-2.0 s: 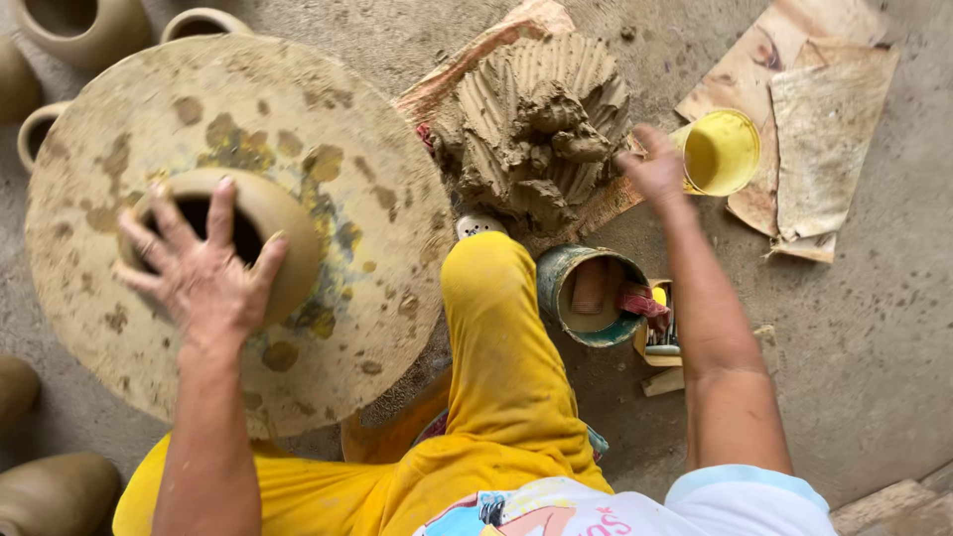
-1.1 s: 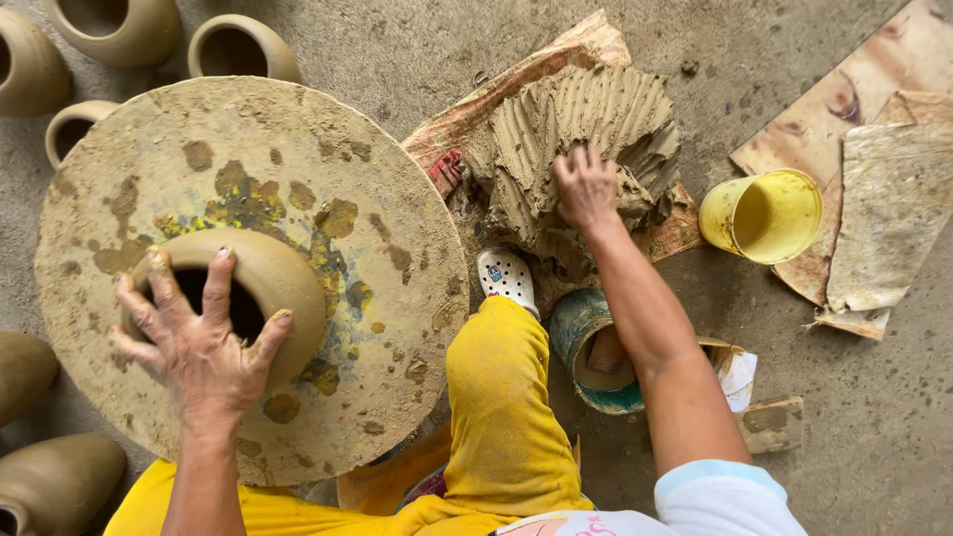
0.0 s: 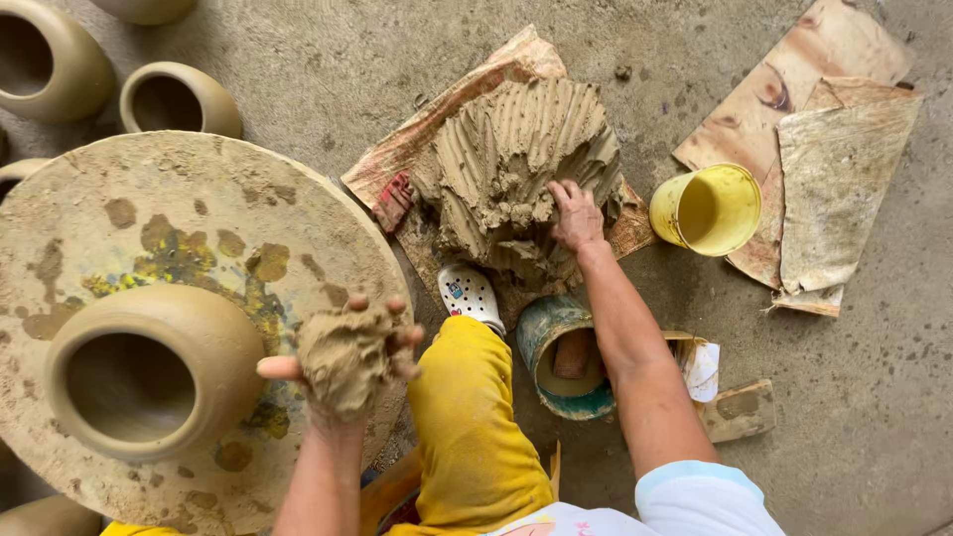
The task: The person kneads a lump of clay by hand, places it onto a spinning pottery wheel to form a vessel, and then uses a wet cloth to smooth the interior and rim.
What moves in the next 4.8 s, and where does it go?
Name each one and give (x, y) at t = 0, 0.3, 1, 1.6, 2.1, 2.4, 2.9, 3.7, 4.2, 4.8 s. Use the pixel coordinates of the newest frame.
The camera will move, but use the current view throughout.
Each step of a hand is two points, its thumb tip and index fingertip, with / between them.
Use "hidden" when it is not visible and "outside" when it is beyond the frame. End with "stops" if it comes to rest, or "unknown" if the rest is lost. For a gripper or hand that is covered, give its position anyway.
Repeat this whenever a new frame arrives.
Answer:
lump of wet clay: (348, 357) (343, 420) (407, 404) (384, 444) (253, 494) outside (359, 526) (309, 491) outside outside
left hand: (260, 360)/(361, 300) (256, 426)/(346, 356) (331, 439)/(381, 364) (379, 534)/(286, 361) (192, 429)/(236, 350) (189, 471)/(236, 403) outside/(152, 532) (215, 469)/(252, 385) outside/(228, 488) outside/(310, 508)
right hand: (566, 222)/(547, 185) (657, 249)/(667, 228) (465, 329)/(455, 328) (396, 436)/(379, 390) outside outside (413, 504)/(373, 387) (372, 522)/(346, 494) outside/(292, 505) outside/(372, 462)

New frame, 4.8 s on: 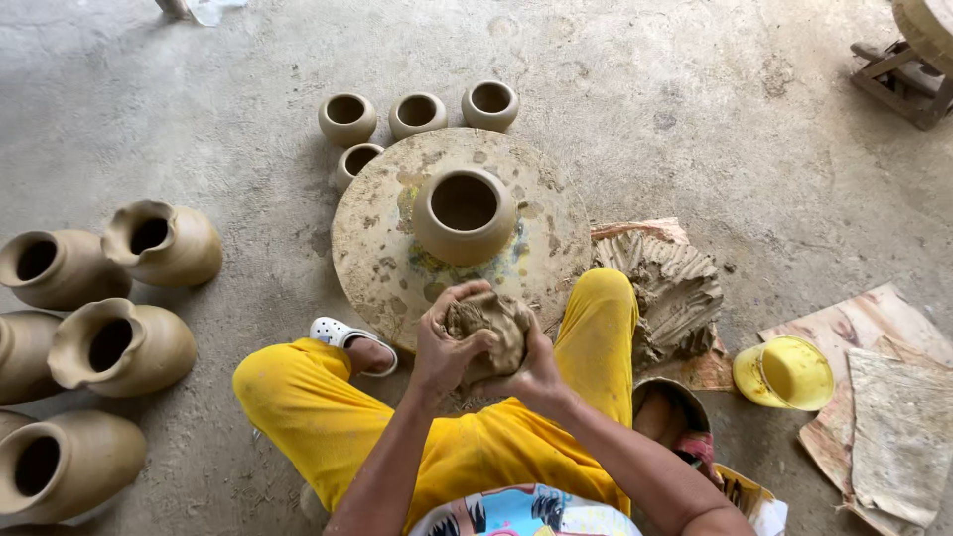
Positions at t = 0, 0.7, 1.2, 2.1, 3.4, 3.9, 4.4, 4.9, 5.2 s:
lump of wet clay: (488, 331) (455, 312) (469, 294) (468, 296) (481, 282) (505, 270) (509, 275) (493, 282) (524, 294)
left hand: (489, 331)/(479, 279) (452, 281)/(444, 272) (489, 308)/(449, 250) (479, 293)/(473, 275) (518, 345)/(480, 264) (520, 314)/(452, 219) (524, 324)/(497, 257) (513, 340)/(474, 300) (518, 346)/(484, 306)
right hand: (478, 385)/(499, 302) (472, 387)/(500, 292) (457, 353)/(496, 277) (471, 372)/(508, 275) (467, 357)/(493, 287) (481, 348)/(495, 296) (482, 364)/(473, 301) (550, 313)/(565, 208) (521, 245)/(536, 231)

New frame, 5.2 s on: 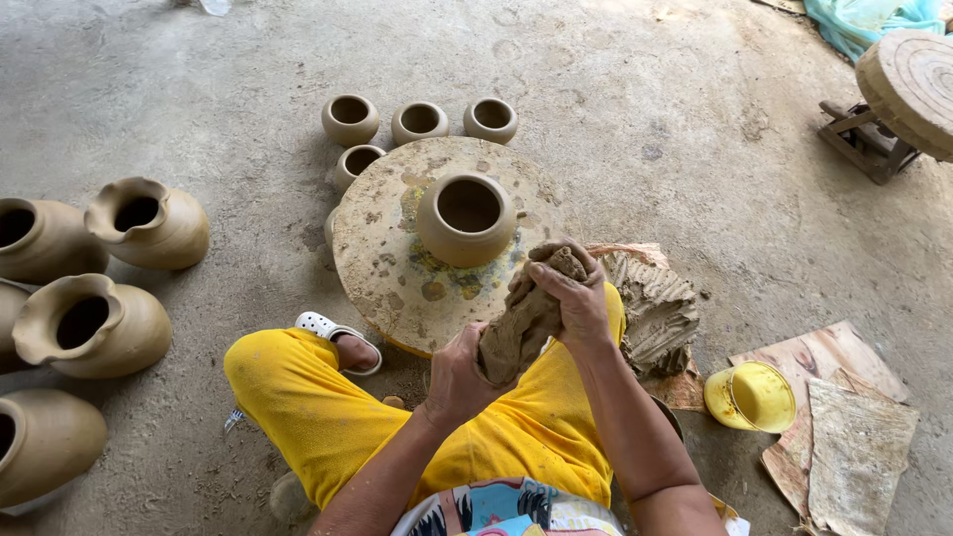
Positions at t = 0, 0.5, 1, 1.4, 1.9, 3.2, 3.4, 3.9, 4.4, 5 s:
lump of wet clay: (529, 316) (532, 298) (541, 292) (558, 274) (546, 250) (518, 271) (529, 272) (539, 261) (492, 293) (518, 289)
left hand: (519, 366)/(490, 324) (527, 383)/(510, 318) (527, 390)/(535, 340) (528, 381)/(525, 344) (517, 338)/(457, 259) (543, 380)/(502, 267) (504, 405)/(490, 270) (528, 413)/(536, 354) (492, 366)/(424, 247) (534, 372)/(512, 286)
right hand: (531, 268)/(542, 258) (517, 310)/(527, 230) (520, 324)/(517, 252) (521, 307)/(531, 233) (509, 268)/(546, 215) (503, 267)/(511, 180) (525, 253)/(526, 167) (553, 243)/(534, 137) (464, 304)/(460, 253) (495, 281)/(499, 231)

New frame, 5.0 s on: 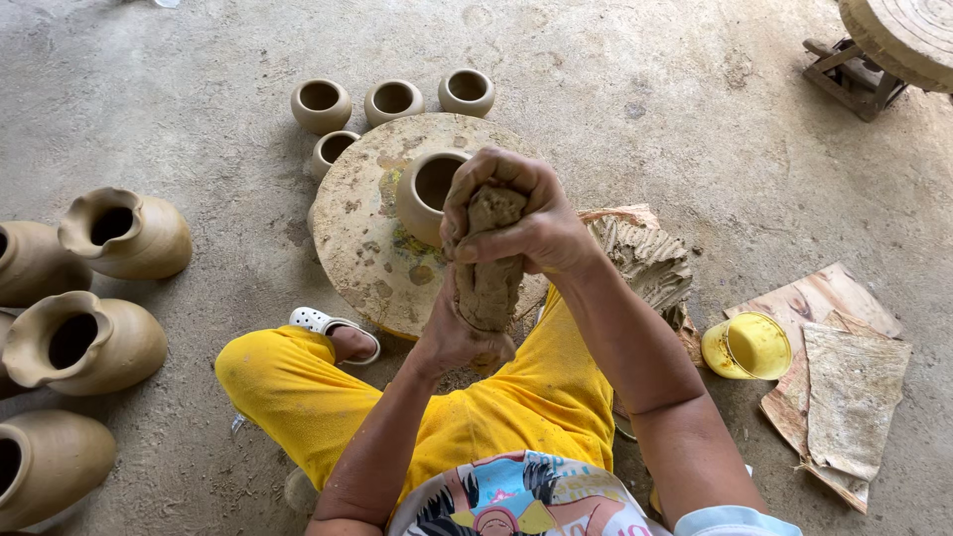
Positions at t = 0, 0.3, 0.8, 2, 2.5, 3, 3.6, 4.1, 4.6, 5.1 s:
lump of wet clay: (491, 259) (502, 240) (516, 231) (485, 242) (497, 236) (524, 204) (574, 139) (544, 181) (535, 183) (539, 188)
left hand: (519, 341)/(490, 256) (525, 351)/(476, 244) (518, 357)/(485, 265) (502, 345)/(454, 210) (520, 351)/(508, 261) (506, 327)/(478, 239) (459, 227)/(471, 182) (437, 231)/(458, 196) (440, 221)/(437, 206) (431, 212)/(384, 195)
right hand: (463, 254)/(460, 201) (480, 216)/(485, 169) (509, 182)/(519, 132) (461, 264)/(445, 187) (481, 232)/(468, 154) (516, 157)/(521, 82) (638, 65)/(670, 26) (608, 128)/(634, 109) (607, 139)/(630, 117) (603, 136)/(627, 117)

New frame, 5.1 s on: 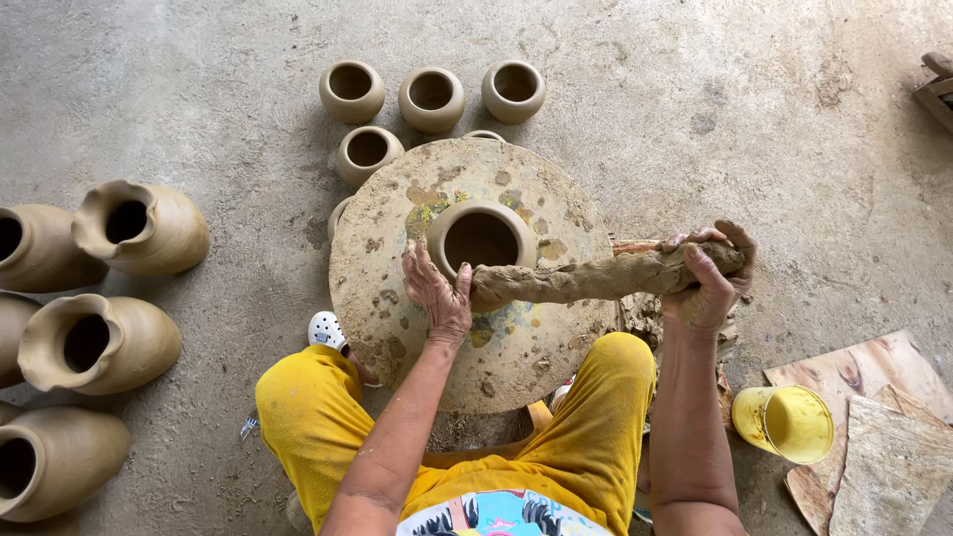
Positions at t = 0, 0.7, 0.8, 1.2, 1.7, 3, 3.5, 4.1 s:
lump of wet clay: (599, 277) (599, 261) (596, 260) (595, 241) (591, 224) (570, 226) (570, 242) (568, 246)
left hand: (470, 264)/(421, 241) (467, 308)/(497, 224) (471, 310)/(495, 225) (485, 317)/(503, 228) (502, 310)/(507, 227) (422, 294)/(386, 282) (401, 266)/(355, 252) (484, 315)/(520, 233)
right hand: (691, 247)/(725, 225) (677, 218)/(706, 192) (673, 213)/(703, 186) (660, 189)/(686, 163) (649, 167)/(672, 140) (631, 148)/(653, 124) (632, 179)/(656, 156) (611, 192)/(635, 168)

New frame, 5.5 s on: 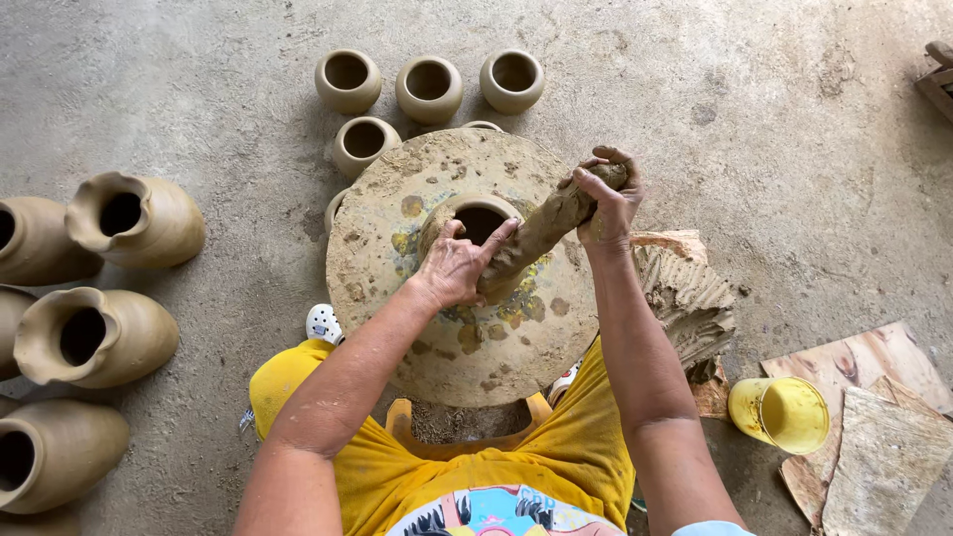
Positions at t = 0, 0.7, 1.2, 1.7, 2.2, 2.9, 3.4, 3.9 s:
lump of wet clay: (548, 223) (541, 231) (539, 233) (536, 231) (534, 239) (528, 245) stops
left hand: (476, 294)/(508, 218) (484, 302)/(507, 211) (494, 300)/(510, 201) (500, 301)/(513, 196) (507, 316)/(516, 207) (496, 309)/(516, 202) (495, 306)/(511, 201) (503, 309)/(512, 206)
right hand: (579, 176)/(598, 152) (574, 184)/(590, 160) (571, 190)/(589, 169) (567, 193)/(585, 175) (565, 197)/(580, 182) (553, 205)/(565, 196) (550, 210)/(562, 201) (551, 218)/(564, 209)

